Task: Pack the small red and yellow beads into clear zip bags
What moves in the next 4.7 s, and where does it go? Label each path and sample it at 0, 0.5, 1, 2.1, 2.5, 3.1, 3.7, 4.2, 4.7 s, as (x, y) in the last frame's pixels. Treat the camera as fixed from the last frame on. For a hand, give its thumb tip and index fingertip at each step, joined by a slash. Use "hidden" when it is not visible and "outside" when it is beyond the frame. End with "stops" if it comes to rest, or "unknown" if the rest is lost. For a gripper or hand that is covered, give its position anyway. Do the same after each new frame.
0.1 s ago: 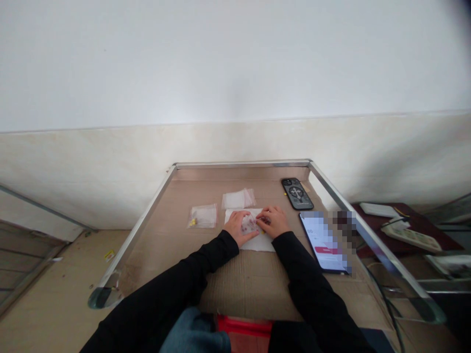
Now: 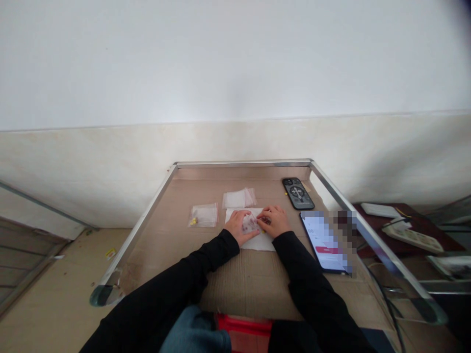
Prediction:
small clear zip bag: (249, 224) (248, 224) (248, 224) (247, 221) (251, 220) (251, 225) (252, 227) (251, 231) (235, 223)
left hand: (258, 234)/(252, 215) (258, 233)/(251, 214) (258, 233)/(251, 214) (255, 231)/(247, 213) (247, 214)/(245, 217) (249, 214)/(246, 220) (252, 219)/(251, 225) (256, 223)/(250, 230) (227, 217)/(222, 216)
right hand: (258, 221)/(259, 219) (258, 216)/(257, 216) (265, 217)/(267, 215) (253, 224)/(254, 226) (260, 217)/(260, 207) (259, 215)/(260, 223) (256, 219)/(257, 227) (253, 223)/(253, 230) (248, 216)/(244, 220)

